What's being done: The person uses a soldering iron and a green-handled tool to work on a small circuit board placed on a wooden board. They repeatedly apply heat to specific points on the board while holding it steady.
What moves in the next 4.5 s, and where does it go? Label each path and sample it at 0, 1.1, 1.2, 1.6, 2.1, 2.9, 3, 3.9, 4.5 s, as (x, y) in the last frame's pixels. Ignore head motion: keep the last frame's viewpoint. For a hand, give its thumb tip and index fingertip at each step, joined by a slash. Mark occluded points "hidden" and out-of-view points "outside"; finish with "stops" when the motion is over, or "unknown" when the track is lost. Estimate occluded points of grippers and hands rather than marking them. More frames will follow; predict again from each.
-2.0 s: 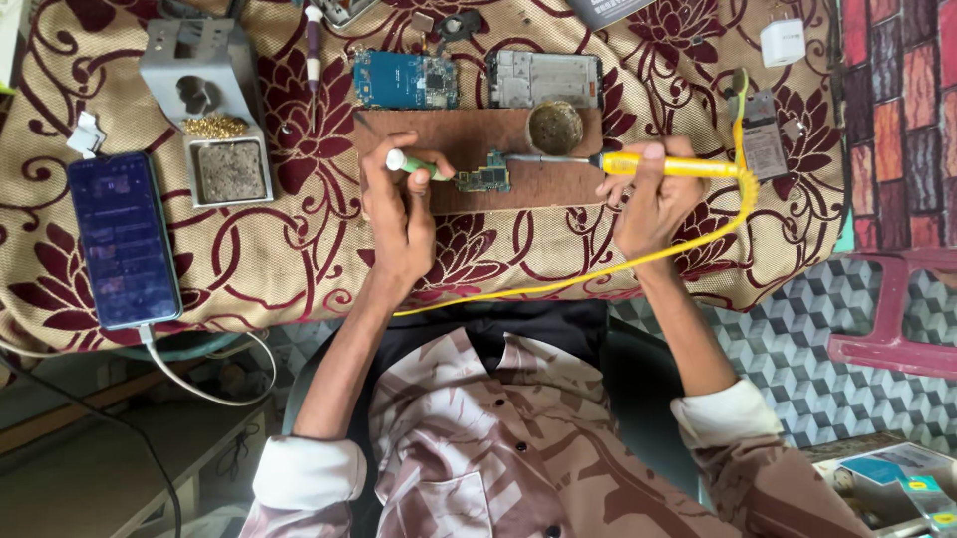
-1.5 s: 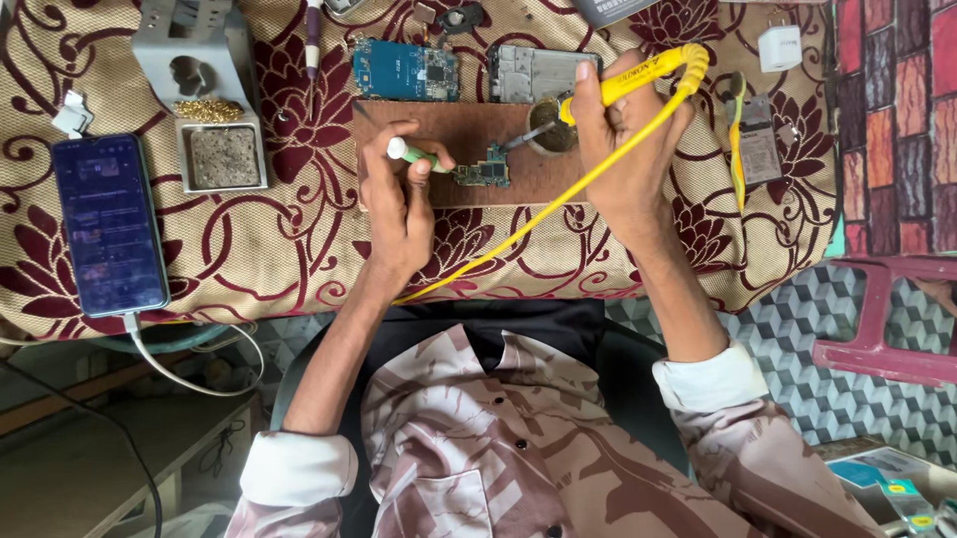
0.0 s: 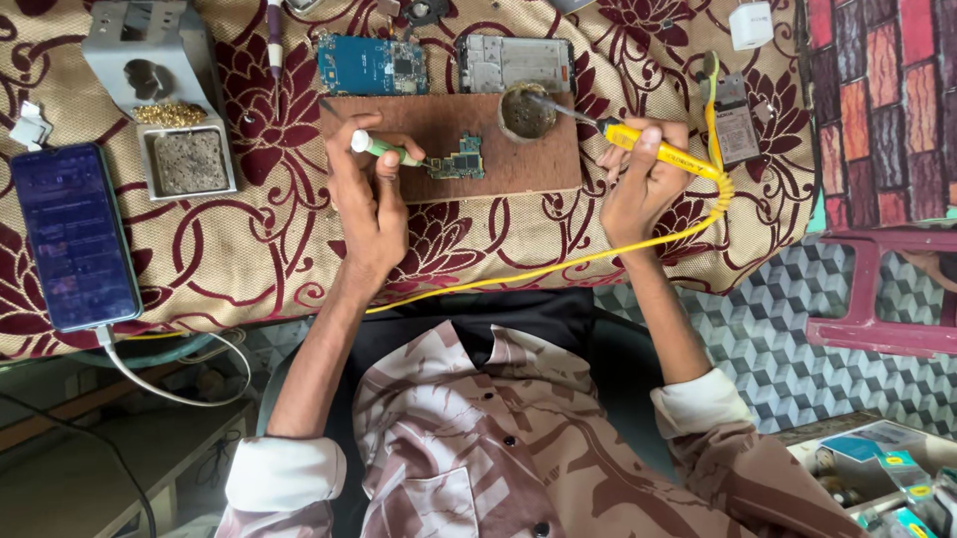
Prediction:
yellow soldering iron: (622, 136) (590, 177) (590, 176) (589, 176) (587, 173) (571, 87) (570, 104) (599, 208) (596, 202)
right hand: (651, 130)/(630, 131) (628, 174)/(598, 168) (626, 173)/(596, 167) (626, 171)/(596, 169) (622, 163)/(596, 166) (555, 57)/(574, 109) (585, 82)/(576, 96) (646, 203)/(613, 201) (631, 188)/(611, 192)

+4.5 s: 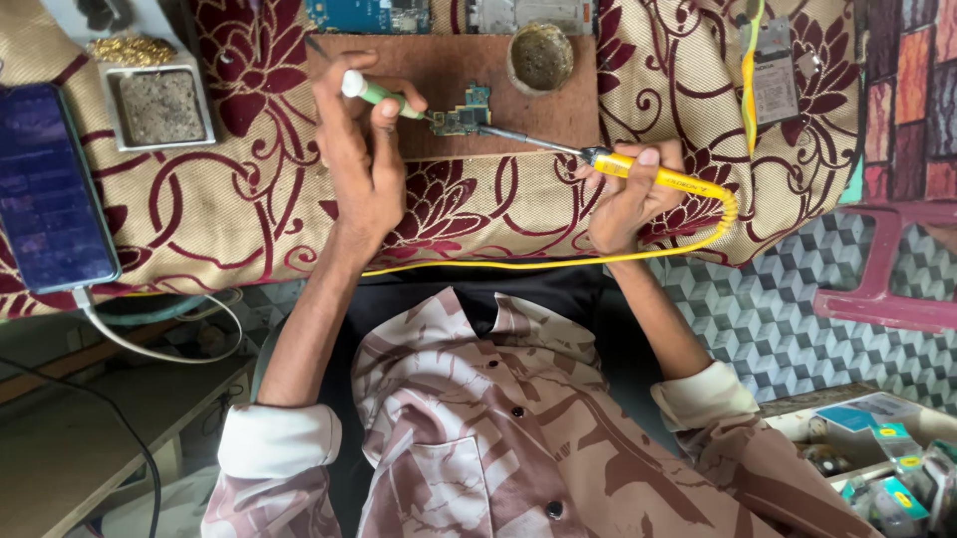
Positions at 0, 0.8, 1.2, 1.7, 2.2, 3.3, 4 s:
yellow soldering iron: (612, 163) (601, 99) (589, 101) (600, 92) (600, 111) (655, 90) (637, 149)
green-handled screwdriver with white cap: (381, 96) (404, 86) (399, 86) (402, 89) (408, 94) (401, 98) (386, 93)
left hand: (384, 92)/(372, 56) (411, 80)/(398, 41) (406, 81)/(393, 43) (410, 85)/(397, 47) (413, 88)/(400, 50) (408, 94)/(395, 57) (390, 90)/(378, 52)
right hand: (651, 149)/(629, 153) (633, 50)/(617, 80) (607, 57)/(610, 95) (628, 51)/(617, 77) (619, 66)/(625, 116) (693, 71)/(671, 80) (689, 138)/(654, 138)

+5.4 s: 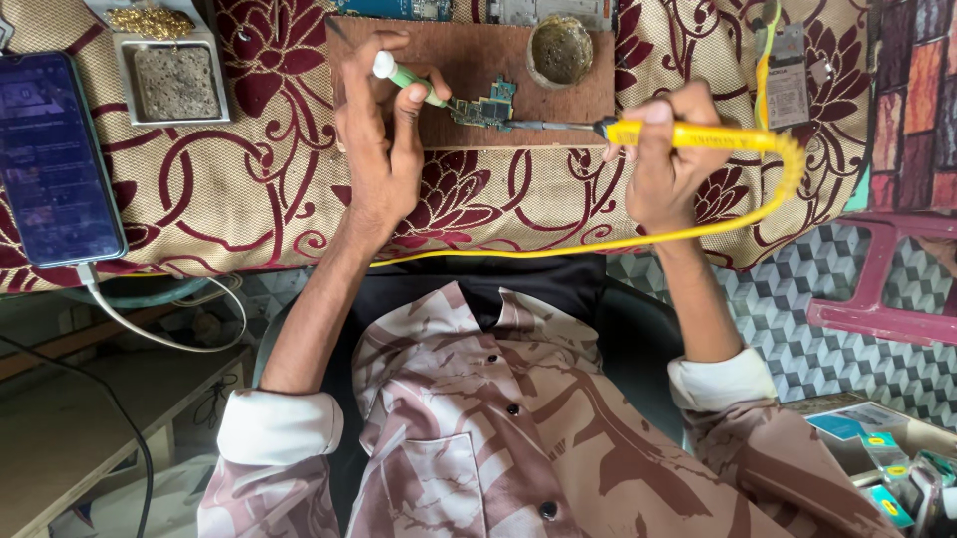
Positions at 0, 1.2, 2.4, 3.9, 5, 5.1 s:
yellow soldering iron: (625, 133) (596, 59) (591, 57) (591, 99) (638, 94) (636, 100)
green-handled screwdriver with white cap: (408, 81) (388, 73) (415, 83) (402, 89) (414, 98) (413, 99)
left hand: (417, 77)/(402, 34) (390, 73)/(377, 32) (400, 80)/(405, 68) (399, 83)/(391, 76) (406, 97)/(406, 82) (406, 96)/(405, 89)
right hand: (653, 109)/(644, 123) (578, 41)/(589, 61) (572, 38)/(585, 50) (579, 71)/(595, 99) (660, 84)/(646, 97) (661, 91)/(652, 105)

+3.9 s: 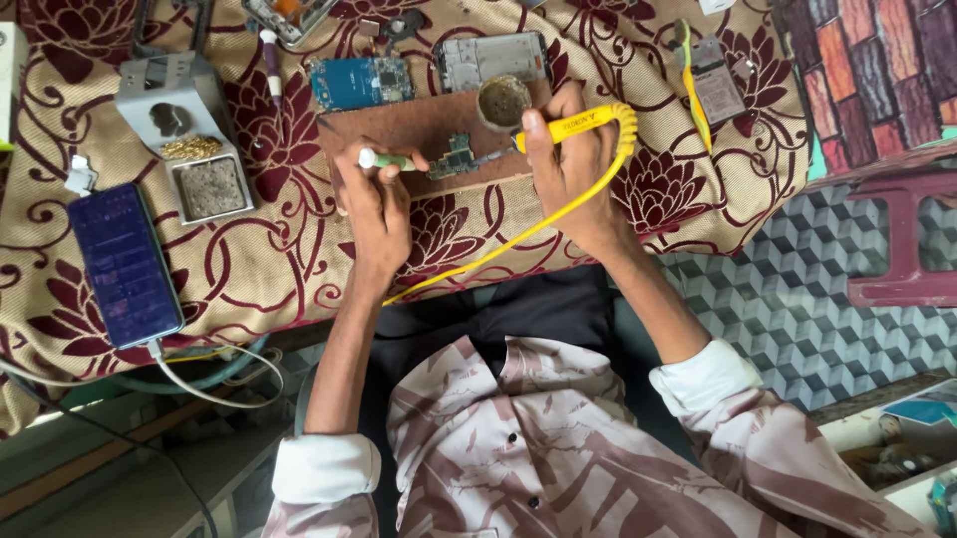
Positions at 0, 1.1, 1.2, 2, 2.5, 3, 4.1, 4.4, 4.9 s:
yellow soldering iron: (544, 134) (593, 123) (593, 128) (600, 177) (585, 184) (586, 186) (585, 194) stops
right hand: (528, 115)/(549, 134) (609, 111)/(602, 124) (611, 116)/(608, 130) (626, 178)/(609, 165) (607, 185)/(594, 178) (606, 184)/(592, 177) (602, 195)/(591, 183) (595, 198)/(583, 185) (595, 196)/(583, 182)

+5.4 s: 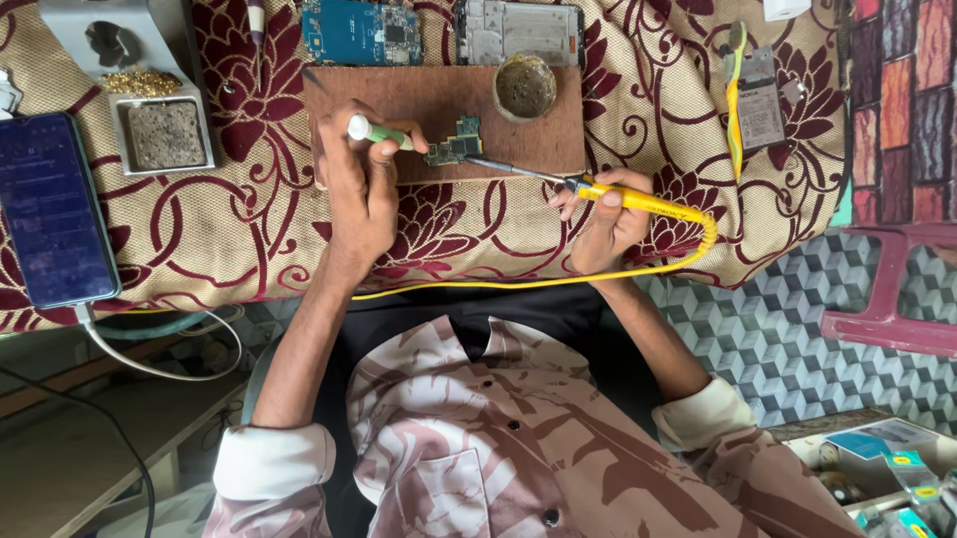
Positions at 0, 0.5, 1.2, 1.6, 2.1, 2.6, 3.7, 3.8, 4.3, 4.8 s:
yellow soldering iron: (595, 190) (597, 190) (596, 181) (579, 146) (565, 141) (582, 79) (633, 115) (640, 112) (654, 134) (605, 162)
green-handled screwdriver with white cap: (384, 134) (385, 133) (396, 126) (402, 121) (408, 118) (408, 114) (399, 118) (399, 119) (399, 121) (385, 131)
left hand: (384, 133)/(375, 124) (386, 130)/(376, 119) (396, 120)/(389, 110) (399, 119)/(396, 104) (406, 115)/(402, 101) (406, 111)/(400, 97) (397, 114)/(390, 97) (397, 115)/(391, 99) (400, 116)/(393, 101) (387, 130)/(381, 115)
right hand: (611, 197)/(599, 181) (617, 194)/(604, 178) (611, 172)/(608, 162) (586, 125)/(584, 130) (546, 118)/(550, 137) (579, 55)/(584, 81) (657, 107)/(638, 100) (659, 106)/(642, 98) (694, 135)/(661, 120) (638, 152)/(613, 149)

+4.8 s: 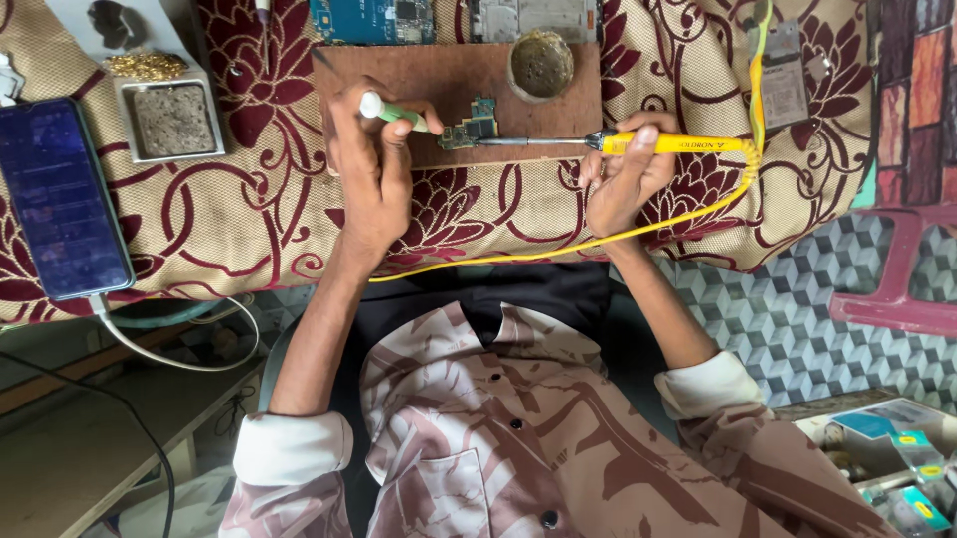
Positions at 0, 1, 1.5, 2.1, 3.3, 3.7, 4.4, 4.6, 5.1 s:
yellow soldering iron: (619, 143) (614, 160) (603, 172) (603, 174) (592, 160) (649, 144) (634, 95) (625, 111) (600, 143)
green-handled screwdriver with white cap: (395, 114) (397, 116) (396, 117) (386, 118) (376, 116) (382, 111) (377, 104) (376, 103) (380, 110)
left hand: (397, 113)/(390, 97) (401, 113)/(388, 98) (396, 118)/(388, 101) (388, 116)/(377, 99) (380, 115)/(365, 107) (385, 110)/(372, 97) (382, 103)/(370, 96) (381, 104)/(369, 86) (381, 111)/(373, 99)
right hand: (654, 132)/(627, 130) (646, 151)/(627, 149) (628, 170)/(617, 154) (621, 173)/(612, 158) (601, 145)/(598, 146) (675, 151)/(661, 137) (644, 89)/(640, 89) (643, 100)/(632, 98) (623, 136)/(603, 131)

